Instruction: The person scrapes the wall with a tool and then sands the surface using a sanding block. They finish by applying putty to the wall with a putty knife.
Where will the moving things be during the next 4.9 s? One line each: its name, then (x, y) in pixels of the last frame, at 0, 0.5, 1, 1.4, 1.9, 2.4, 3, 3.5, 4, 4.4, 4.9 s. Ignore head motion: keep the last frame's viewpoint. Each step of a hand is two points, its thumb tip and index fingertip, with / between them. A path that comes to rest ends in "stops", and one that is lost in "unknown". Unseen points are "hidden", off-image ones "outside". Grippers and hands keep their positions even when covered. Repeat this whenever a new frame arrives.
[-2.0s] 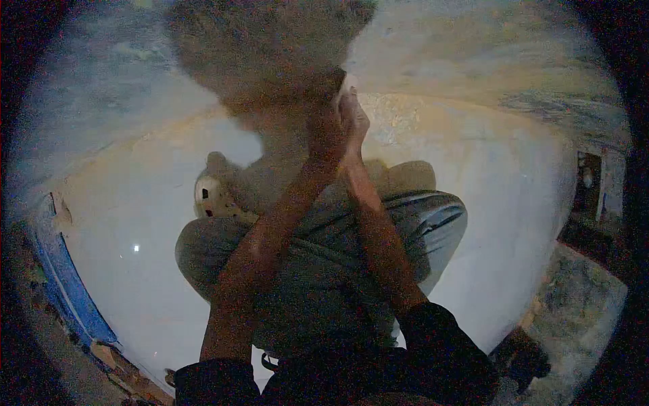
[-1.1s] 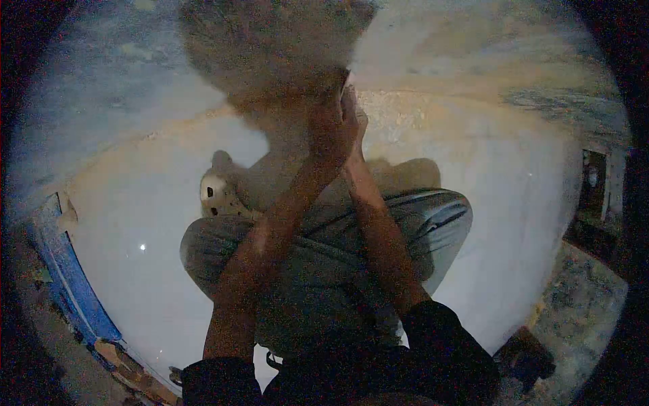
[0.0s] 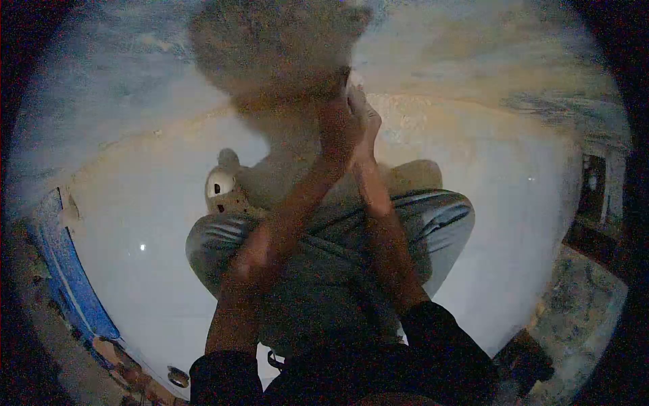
pale worn sanding block: (350, 85) (351, 92) (353, 88) (356, 90) (353, 91) (361, 91) (366, 87) (361, 95) (355, 91) (365, 93) (358, 93)
left hand: (357, 95)/(349, 75) (356, 99)/(345, 89) (364, 93)/(348, 77) (363, 100)/(350, 89) (361, 103)/(352, 89) (378, 94)/(361, 79) (378, 96)/(366, 77) (374, 105)/(359, 88) (363, 105)/(355, 87) (369, 110)/(361, 92) (361, 107)/(363, 91)
right hand: (357, 94)/(352, 84) (355, 89)/(344, 90) (365, 88)/(349, 101) (369, 88)/(354, 96) (360, 86)/(347, 97) (361, 94)/(355, 91) (365, 91)/(355, 95) (371, 94)/(357, 108) (365, 93)/(352, 104) (372, 91)/(358, 105) (371, 91)/(362, 107)

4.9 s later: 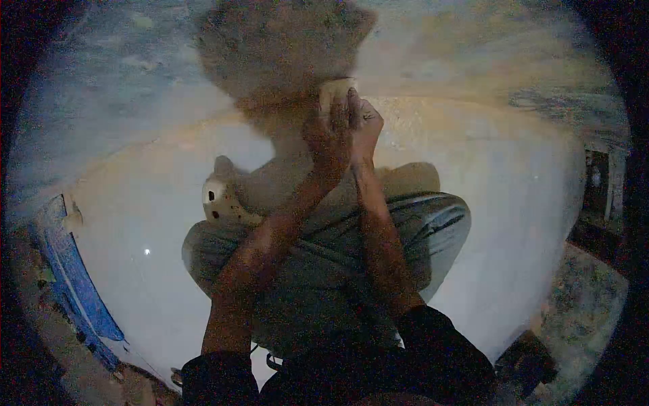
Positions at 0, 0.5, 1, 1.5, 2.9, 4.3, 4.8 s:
pale worn sanding block: (338, 96) (340, 96) (347, 96) (339, 97) (347, 93) (353, 89) (340, 91)
left hand: (342, 111)/(343, 94) (353, 110)/(346, 89) (353, 102)/(342, 83) (340, 96)/(324, 88) (356, 97)/(336, 85) (371, 99)/(350, 79) (353, 93)/(340, 79)
right hand: (351, 93)/(344, 110) (354, 91)/(346, 112) (358, 94)/(345, 105) (352, 94)/(344, 109) (361, 90)/(348, 106) (364, 87)/(352, 104) (364, 86)/(349, 92)

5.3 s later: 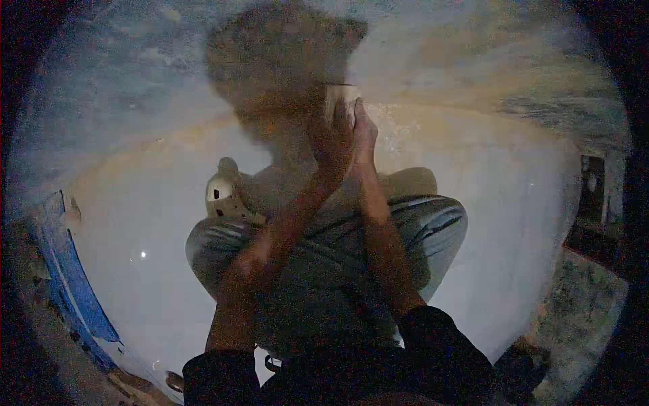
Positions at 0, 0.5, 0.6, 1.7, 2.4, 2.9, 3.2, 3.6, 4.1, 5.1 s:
pale worn sanding block: (342, 101) (339, 100) (337, 101) (337, 101) (340, 96) (346, 87) (350, 86) (351, 86) (336, 100) (331, 102)
left hand: (345, 110)/(338, 93) (349, 113)/(338, 97) (346, 116)/(337, 100) (348, 118)/(338, 102) (345, 104)/(333, 88) (359, 96)/(340, 79) (360, 95)/(345, 75) (360, 91)/(347, 75) (336, 110)/(324, 96) (328, 110)/(309, 94)
right hand: (360, 102)/(345, 106) (353, 98)/(344, 116) (351, 98)/(342, 115) (354, 97)/(341, 108) (353, 91)/(343, 103) (356, 85)/(342, 99) (355, 91)/(347, 106) (358, 88)/(349, 107) (353, 90)/(344, 104) (349, 88)/(347, 98)

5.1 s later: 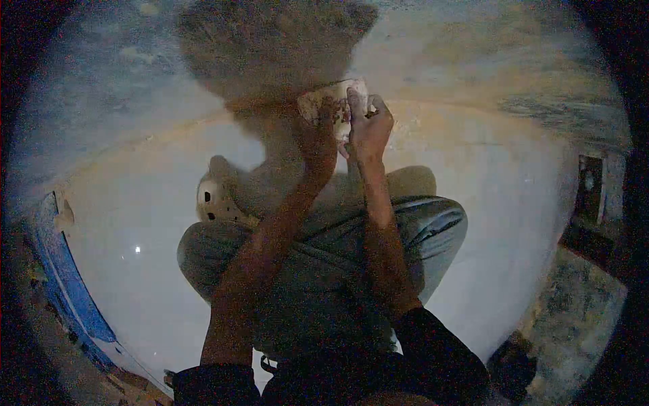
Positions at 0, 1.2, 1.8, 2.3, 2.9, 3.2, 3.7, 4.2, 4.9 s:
pale worn sanding block: (335, 105) (343, 102) (333, 103) (342, 102) (346, 96) (358, 95) (347, 98) (357, 92) (350, 96)
left hand: (331, 113)/(312, 96) (341, 106)/(322, 90) (337, 122)/(320, 96) (347, 116)/(335, 94) (349, 101)/(333, 97) (360, 104)/(345, 85) (351, 105)/(342, 102) (360, 97)/(342, 76) (356, 109)/(349, 90)
right hand: (354, 91)/(351, 101) (363, 90)/(354, 104) (351, 96)/(349, 103) (361, 94)/(347, 105) (361, 91)/(349, 107) (370, 92)/(356, 101) (356, 95)/(346, 97) (368, 87)/(352, 102) (365, 90)/(348, 92)

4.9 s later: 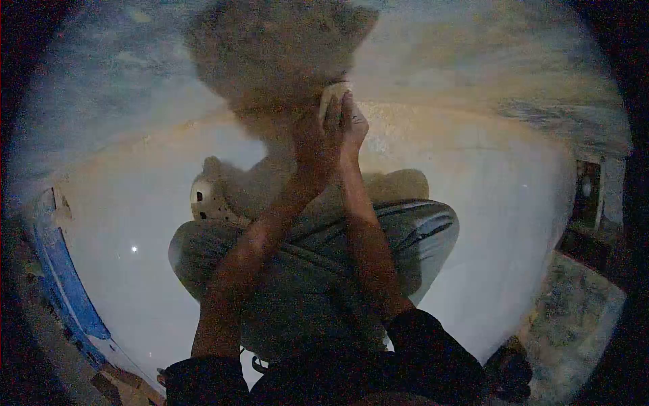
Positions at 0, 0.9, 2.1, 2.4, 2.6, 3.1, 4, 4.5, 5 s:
pale worn sanding block: (336, 101) (333, 101) (343, 97) (348, 97) (359, 94) (340, 103) (349, 103) (358, 104) (347, 104)
left hand: (342, 114)/(334, 95) (344, 116)/(323, 100) (357, 103)/(345, 91) (352, 100)/(340, 89) (359, 100)/(345, 85) (353, 115)/(334, 105) (345, 126)/(343, 103) (358, 116)/(361, 99) (347, 127)/(352, 101)
right hand: (350, 95)/(334, 98) (349, 94)/(332, 101) (359, 92)/(342, 103) (360, 93)/(348, 106) (370, 94)/(357, 102) (352, 98)/(340, 109) (358, 97)/(337, 113) (358, 100)/(337, 111) (357, 99)/(334, 107)

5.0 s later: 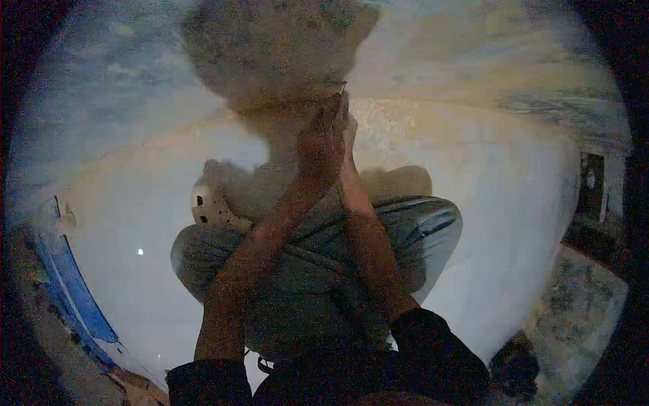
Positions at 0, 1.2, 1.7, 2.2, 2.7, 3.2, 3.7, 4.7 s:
pale worn sanding block: (338, 98) (339, 96) (351, 99) (334, 99) (317, 107) (316, 119) (323, 95) (328, 98)
left hand: (339, 122)/(342, 94) (334, 114)/(336, 93) (348, 99)/(340, 80) (341, 118)/(335, 98) (334, 119)/(320, 102) (308, 122)/(296, 98) (300, 95)/(292, 66) (312, 100)/(302, 64)
right hand: (348, 92)/(326, 102) (329, 105)/(350, 88) (344, 98)/(345, 102) (352, 84)/(338, 111) (337, 113)/(330, 98) (348, 118)/(329, 127) (337, 106)/(357, 97) (338, 110)/(357, 102)

